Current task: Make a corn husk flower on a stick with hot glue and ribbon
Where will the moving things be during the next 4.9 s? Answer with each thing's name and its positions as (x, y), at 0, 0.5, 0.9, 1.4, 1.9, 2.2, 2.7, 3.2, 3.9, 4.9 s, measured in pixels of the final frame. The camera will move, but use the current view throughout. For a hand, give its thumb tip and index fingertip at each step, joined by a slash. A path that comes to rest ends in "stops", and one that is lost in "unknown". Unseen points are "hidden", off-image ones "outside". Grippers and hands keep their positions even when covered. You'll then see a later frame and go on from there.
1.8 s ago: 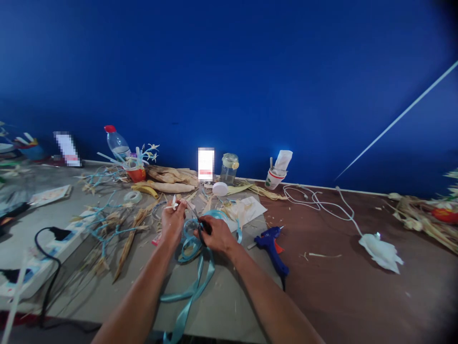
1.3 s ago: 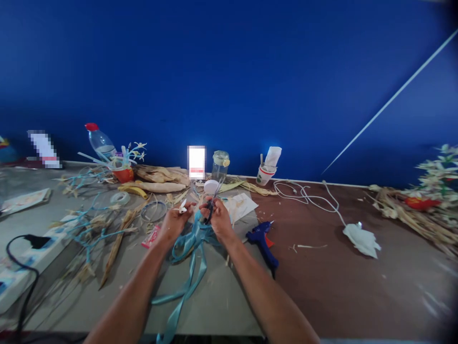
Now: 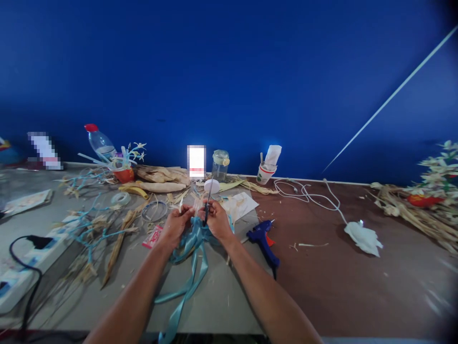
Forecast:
black-handled scissors: (208, 204) (206, 206) (203, 209) (202, 210) (217, 203) (219, 200) (208, 205) (212, 204) (208, 206) (208, 209)
left hand: (197, 210)/(194, 212) (201, 213)/(196, 213) (201, 215)/(196, 214) (202, 220)/(198, 217) (199, 216)/(196, 214) (200, 215)/(196, 213) (203, 217)/(197, 218) (202, 213)/(199, 216) (202, 213)/(195, 218) (192, 207)/(186, 211)
right hand: (198, 212)/(203, 202) (198, 213)/(204, 203) (199, 215)/(201, 204) (197, 220)/(198, 209) (213, 208)/(214, 200) (214, 205)/(219, 194) (202, 212)/(204, 201) (204, 207)/(208, 199) (202, 210)/(205, 200) (201, 212)/(202, 206)

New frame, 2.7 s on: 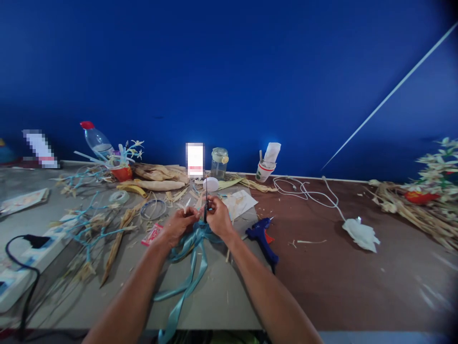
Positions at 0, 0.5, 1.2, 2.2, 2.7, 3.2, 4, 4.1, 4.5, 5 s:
black-handled scissors: (207, 204) (211, 202) (207, 204) (207, 207) (201, 209) (196, 212) (197, 213) (199, 212) (205, 208) (205, 213)
white corn husk flower: (186, 206) (185, 206) (186, 206) (173, 203) (168, 202) stops
left hand: (202, 216)/(196, 216) (201, 211)/(198, 214) (201, 211)/(194, 216) (191, 205)/(185, 209) (189, 208)/(186, 208) (191, 208)/(186, 207) (188, 207)/(185, 208) (188, 206)/(184, 208) (187, 205)/(183, 209) (184, 202)/(181, 207)

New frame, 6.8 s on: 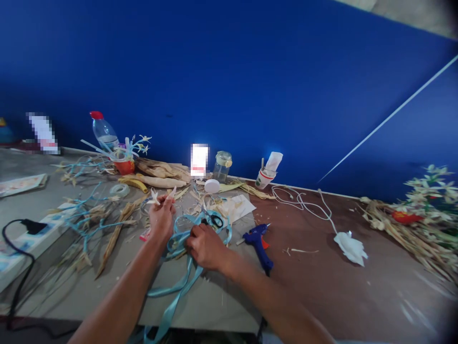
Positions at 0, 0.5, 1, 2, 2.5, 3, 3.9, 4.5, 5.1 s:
white corn husk flower: (162, 198) (162, 197) (165, 199) (168, 199) (171, 200) (169, 199) (172, 204) (174, 204) (179, 207)
thin wooden stick: (224, 256) (224, 256) (224, 256) (231, 227) (234, 209) (199, 204) (235, 224) (199, 205) (237, 227)
light blue satin ribbon: (187, 248) (189, 245) (193, 240) stops
left hand: (174, 195)/(169, 199) (175, 196)/(170, 199) (180, 198)/(176, 202) (184, 199)/(181, 205) (185, 201)/(183, 206) (184, 201)/(183, 206) (187, 202)/(185, 206) (189, 203)/(187, 207) (193, 206)/(191, 209)
right hand: (189, 248)/(190, 248) (192, 240)/(194, 240) (228, 212)/(224, 212) unknown

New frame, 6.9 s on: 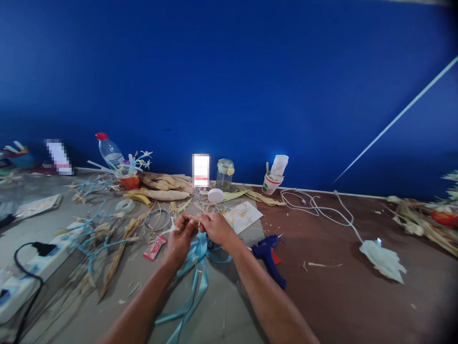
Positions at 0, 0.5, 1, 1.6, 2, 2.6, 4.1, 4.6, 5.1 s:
white corn husk flower: (174, 226) (172, 223) (174, 225) (172, 220) (172, 220) (172, 218) (177, 221) (188, 224) (197, 220)
thin wooden stick: (198, 221) (204, 209) (243, 247) (242, 244) (241, 242) hidden (260, 239) (256, 238) (260, 242)
right hand: (199, 215)/(201, 233) (208, 205)/(211, 224) (196, 216)/(200, 232) (217, 200)/(219, 221) (196, 215)/(200, 229) (218, 199)/(221, 219) (214, 213)/(211, 212) (208, 210)/(209, 214) (202, 219)/(205, 220)

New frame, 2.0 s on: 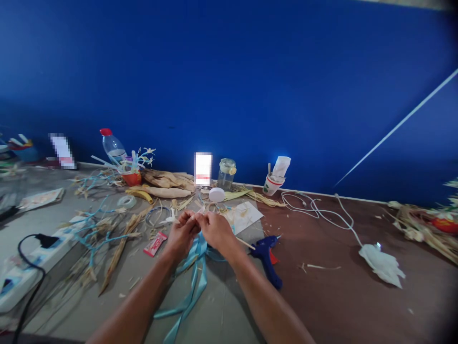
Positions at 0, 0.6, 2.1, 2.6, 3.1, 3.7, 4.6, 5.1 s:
white corn husk flower: (174, 217) (174, 215) (179, 218) (190, 222) (199, 218) (205, 214) (200, 212) (200, 213)
thin wooden stick: (242, 242) hidden (261, 239) (257, 238) (262, 242) (267, 244) (255, 237) (255, 237)
left hand: (197, 216)/(194, 219) (192, 214)/(189, 217) (197, 215)/(193, 218) (199, 219)/(196, 219) (196, 221)/(194, 215) (200, 221)/(203, 221) (200, 221)/(198, 219) (201, 222)/(197, 223)
right hand: (198, 213)/(202, 227) (221, 198)/(223, 218) (215, 211)/(213, 211) (210, 208)/(211, 213) (205, 217)/(208, 219) (212, 215)/(214, 219) (206, 212)/(205, 215) (204, 212)/(206, 218)

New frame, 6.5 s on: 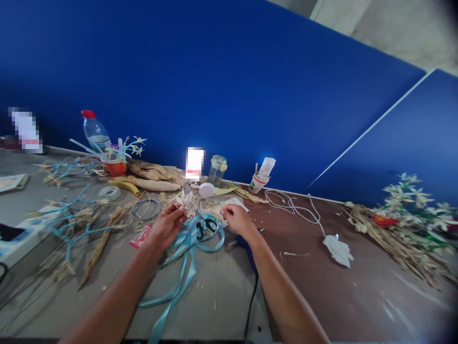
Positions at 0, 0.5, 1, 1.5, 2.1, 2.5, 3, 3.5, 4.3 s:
right hand: (222, 212)/(220, 217) (228, 217)/(223, 220) (207, 219)/(208, 220) (206, 224)/(209, 221) (209, 223)/(211, 217) (211, 224)/(214, 220) (228, 224)/(227, 224) (226, 220)/(221, 222) (249, 253)/(255, 242)

